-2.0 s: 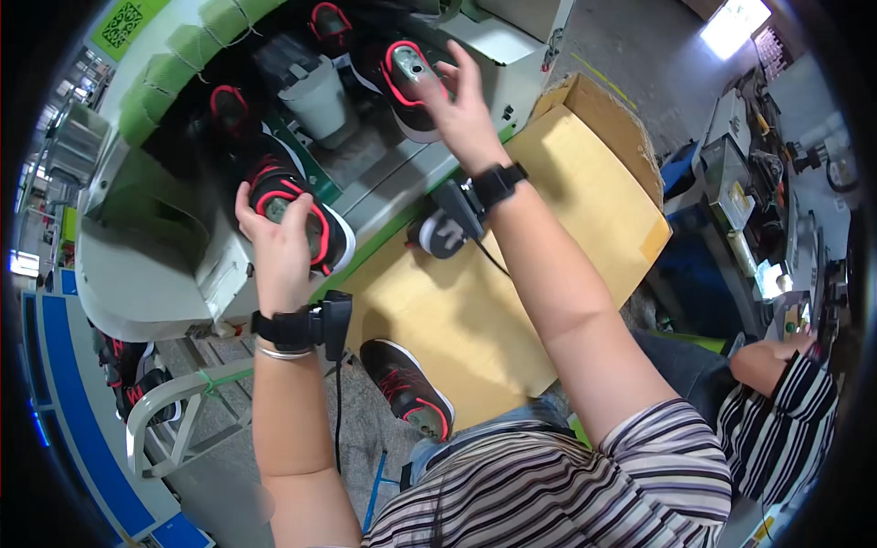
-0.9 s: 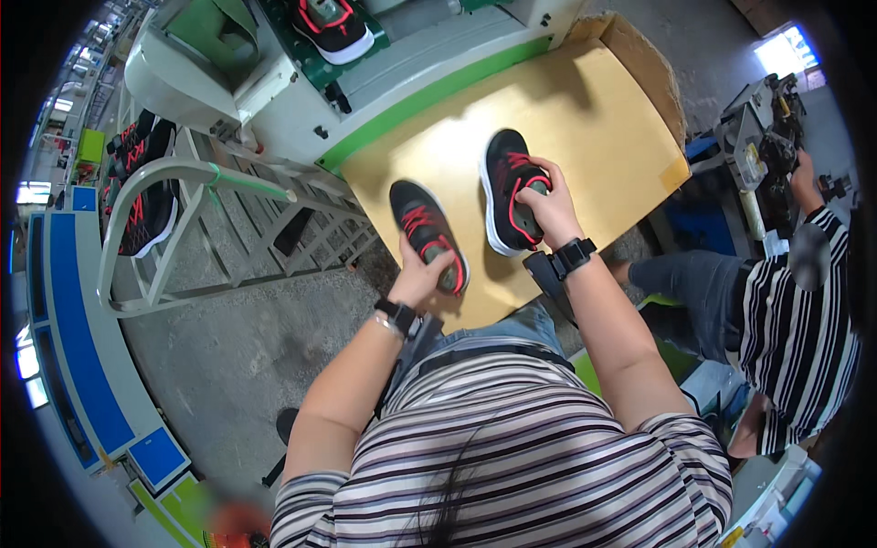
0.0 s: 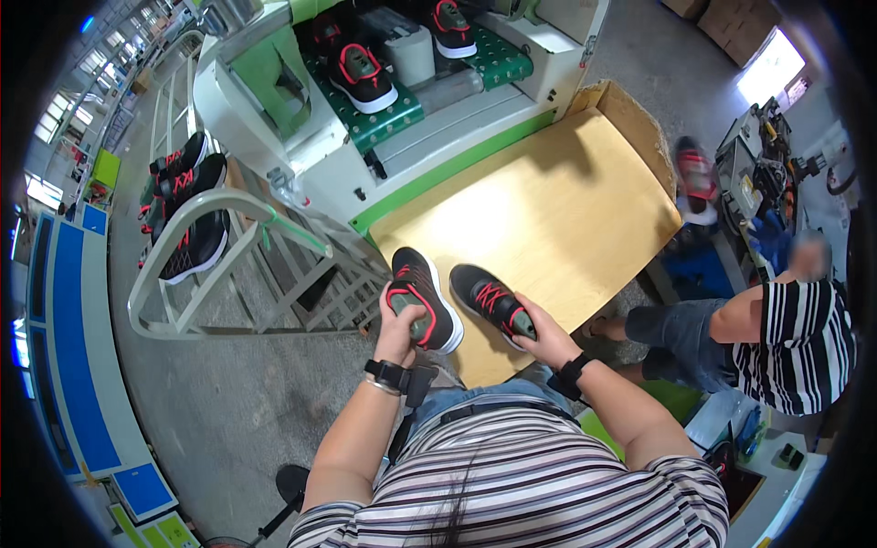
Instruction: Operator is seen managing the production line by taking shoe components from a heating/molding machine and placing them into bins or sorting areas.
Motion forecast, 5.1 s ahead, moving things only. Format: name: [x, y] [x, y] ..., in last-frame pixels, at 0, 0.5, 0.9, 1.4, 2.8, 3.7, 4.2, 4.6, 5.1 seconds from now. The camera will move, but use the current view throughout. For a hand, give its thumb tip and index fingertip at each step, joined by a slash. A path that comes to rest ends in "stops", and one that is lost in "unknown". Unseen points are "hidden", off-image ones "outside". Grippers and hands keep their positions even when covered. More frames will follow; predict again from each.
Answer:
black sneaker with red laces: [422, 299] [411, 126] [407, 107] [405, 90] hidden hidden [359, 40] stops
black sneaker with red laces: [493, 304] [517, 248] [496, 53] [445, 4] stops
black sneaker with red laces: hidden hidden hidden hidden [516, 427] [528, 384] [520, 377] [498, 361] [509, 259]
black sneaker with red laces: hidden hidden hidden hidden [538, 452] [534, 422] [551, 412] [545, 375] [570, 270]
black sneaker with red laces: hidden hidden hidden hidden [548, 479] [534, 459] [579, 444] [588, 378] [592, 282]
left hand: [424, 310]/[396, 280] [430, 154]/[381, 120] [430, 130]/[379, 109] [425, 102]/[369, 90] [465, 111]/[474, 85] [503, 415]/[499, 396] [503, 414]/[508, 396] [505, 392]/[502, 378] [566, 313]/[551, 262]
right hand: [516, 339]/[519, 294] [544, 276]/[550, 243] [504, 72]/[521, 42] [540, 88]/[536, 102] [473, 357]/[486, 361] [511, 456]/[526, 475] [545, 455]/[579, 461] [571, 401]/[605, 383] [579, 314]/[612, 290]

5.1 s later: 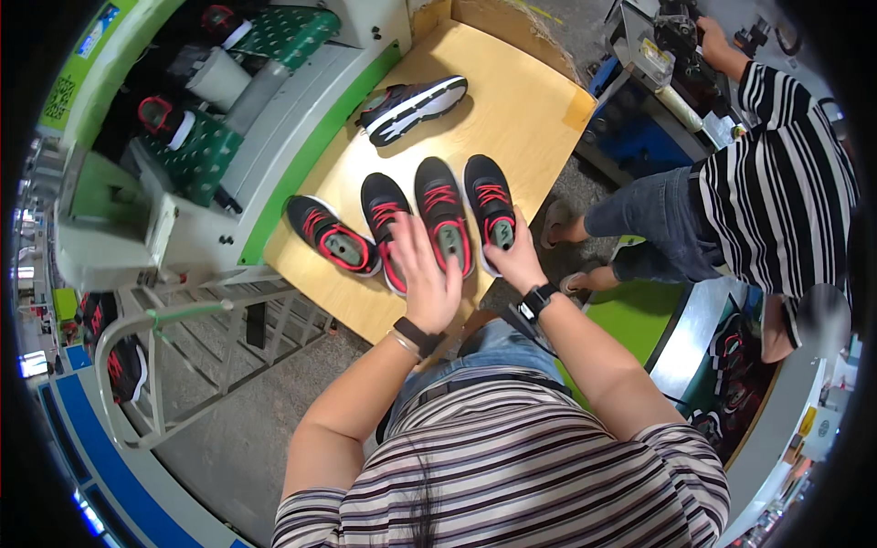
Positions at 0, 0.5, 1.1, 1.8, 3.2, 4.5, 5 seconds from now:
black sneaker with red laces: [329, 236] [329, 236] [329, 236] [317, 230] [340, 273] [187, 144] [168, 148]
black sneaker with red laces: [388, 222] [388, 222] [388, 222] [388, 222] [388, 222] [240, 25] [216, 44]
black sneaker with red laces: [443, 215] [375, 187] [178, 160] [168, 133] stops
black sneaker with red laces: [491, 208] [448, 158] [250, 40] [245, 38] [245, 38] [245, 38] hidden
black sneaker with red laces: [414, 110] [414, 110] [414, 110] [414, 110] [432, 196] [430, 221] [430, 221]
black sneaker with red laces: hidden hidden [432, 64] [451, 89] [475, 176] [482, 194] [482, 194]
left hand: [461, 261]/[415, 218] [373, 214]/[339, 186] [167, 146]/[144, 170] [351, 242]/[300, 245] [470, 249]/[445, 223] [198, 138]/[159, 161] [324, 317]/[304, 302]
right hand: [489, 248]/[519, 207] [464, 182]/[470, 149] [250, 68]/[261, 30] [423, 99]/[468, 70] [487, 218]/[499, 175] [262, 57]/[276, 10] [383, 100]/[390, 67]

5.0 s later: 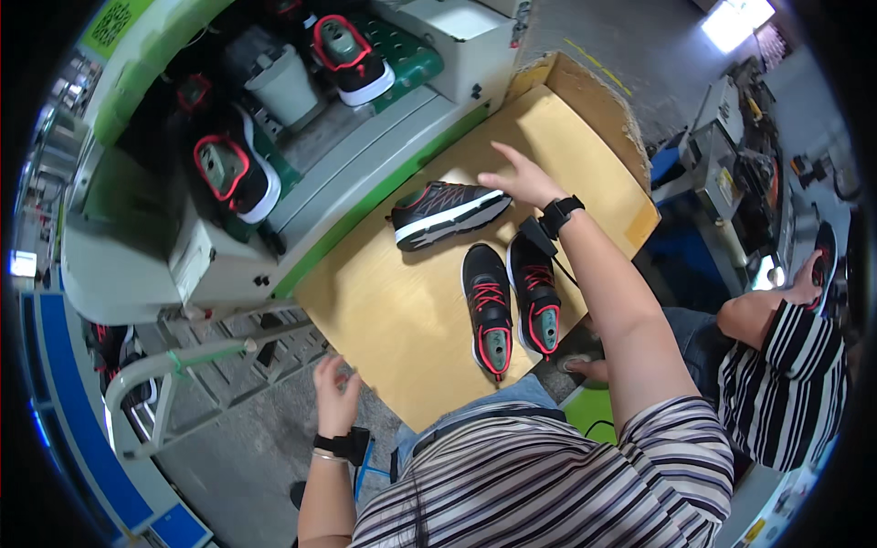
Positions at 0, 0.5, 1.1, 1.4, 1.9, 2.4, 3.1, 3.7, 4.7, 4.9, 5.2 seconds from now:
black sneaker with red laces: [488, 308] [488, 308] [488, 308] [417, 339] [413, 331] [408, 344] [337, 92] stops
black sneaker with red laces: [534, 290] [534, 290] [515, 280] [453, 307] [451, 317] [451, 317] [451, 317] [451, 317] [385, 324] [385, 336] [319, 304]
black sneaker with red laces: [449, 214] [396, 329] [417, 342] [379, 353] [328, 366] [256, 205] [218, 207] stops
black sneaker with red laces: hidden hidden hidden hidden [473, 212] [473, 212] [473, 212] [500, 257] [423, 306] [422, 314] [434, 312]
left hand: [358, 376]/[340, 354] [391, 364]/[356, 328] [427, 376]/[389, 345] [421, 381]/[360, 361] [337, 379]/[300, 337] [284, 201]/[216, 191] [263, 221]/[201, 207] [410, 363]/[384, 320] [426, 359]/[367, 333] [412, 363]/[359, 336] [338, 349]/[273, 299]
right hand: [477, 179]/[490, 138] [439, 275]/[407, 257] [512, 321]/[532, 275] [461, 344]/[469, 293] [424, 377]/[440, 322] [432, 335]/[432, 298] [416, 132]/[418, 65] [520, 252]/[527, 218] [433, 354]/[450, 301] [434, 355]/[451, 305] [445, 356]/[460, 304]

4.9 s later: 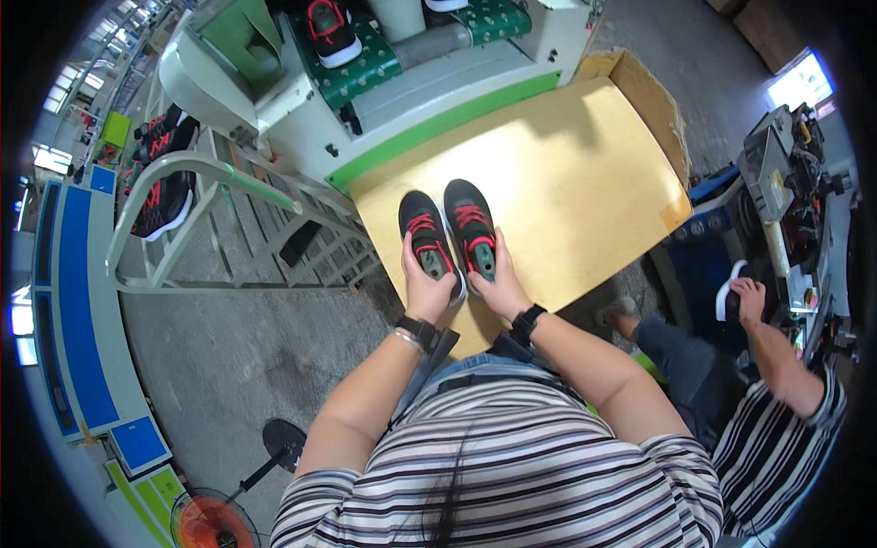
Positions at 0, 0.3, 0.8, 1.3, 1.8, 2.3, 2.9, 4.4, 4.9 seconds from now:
black sneaker with red laces: [429, 242] [396, 156] [365, 70] [362, 60] [363, 41] [363, 41] [363, 41] [363, 41] hidden
black sneaker with red laces: [471, 230] [483, 232] [512, 176] outside outside outside outside outside hidden
black sneaker with red laces: hidden [467, 110] [467, 110] [467, 110] [476, 132] [435, 226] [430, 215] [432, 199] [427, 208]
black sneaker with red laces: hidden hidden hidden hidden hidden hidden outside [534, 446] [487, 384]
left hand: [449, 273]/[406, 233] [404, 190]/[354, 139] [395, 93]/[331, 65] [396, 66]/[327, 53] [421, 95]/[341, 43] [421, 241]/[405, 201] [459, 213]/[445, 177] [449, 229]/[402, 202] [491, 352]/[496, 354]
right hand: [472, 273]/[500, 228] [482, 277]/[509, 230] [547, 199]/[550, 168] outside [507, 162]/[515, 135] [478, 227]/[487, 209] [447, 484]/[450, 483] [524, 455]/[547, 456] [471, 423]/[509, 399]

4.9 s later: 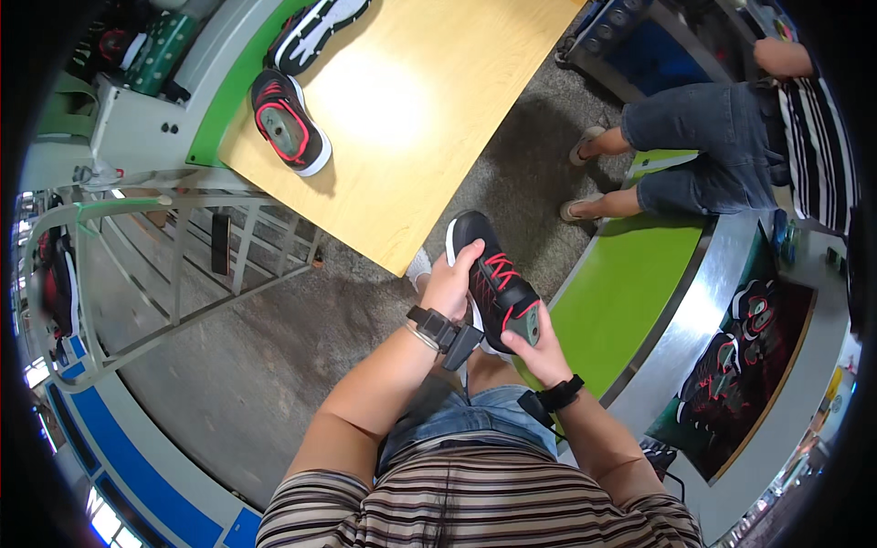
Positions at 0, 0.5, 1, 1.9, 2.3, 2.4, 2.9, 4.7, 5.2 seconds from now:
black sneaker with red laces: [493, 281] [496, 270] [515, 248] [494, 279] [408, 251] [405, 245] [416, 203] [433, 274] [399, 271]
left hand: [475, 241]/[484, 241] [470, 246]/[480, 244] [485, 225]/[506, 223] [464, 287]/[459, 238] [388, 269]/[372, 246] [394, 280]/[347, 236] [419, 240]/[388, 203] [381, 279]/[398, 248] [392, 232]/[377, 224]
right hand: [501, 338]/[530, 285] [511, 331]/[535, 280] [556, 322]/[546, 265] [581, 294]/[546, 300] [481, 256]/[440, 186] [478, 244]/[435, 164] [454, 220]/[421, 134] [470, 234]/[458, 215] [438, 234]/[442, 220]

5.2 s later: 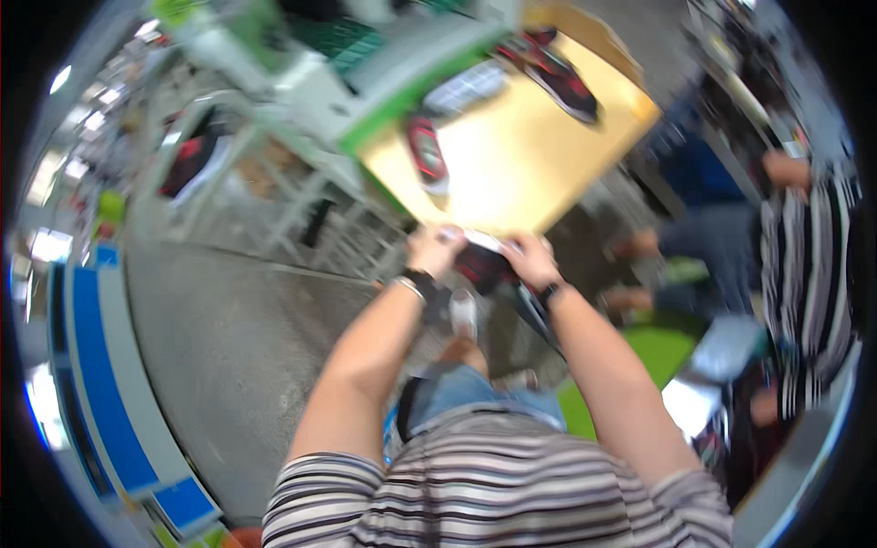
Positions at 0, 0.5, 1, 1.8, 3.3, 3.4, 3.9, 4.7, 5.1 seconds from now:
black sneaker with red laces: [478, 260] [495, 223] [459, 99] [478, 121] stops
black sneaker with red laces: hidden hidden hidden [731, 507] [664, 421] [636, 389] [554, 292] [554, 290] [561, 255]
left hand: [477, 244]/[467, 237] [477, 201]/[480, 193] [416, 166]/[460, 171] [614, 532]/[623, 541] [600, 307]/[595, 309] [600, 321]/[592, 330] [532, 290]/[529, 294] [535, 288]/[553, 297] [551, 269]/[581, 273]
right hand: [510, 250]/[515, 245] [533, 285]/[533, 236] [485, 155]/[501, 118] [608, 448]/[618, 437] [642, 324]/[635, 311] [606, 302]/[596, 289] [538, 363]/[561, 327] [565, 373]/[568, 326] [622, 331]/[587, 291]

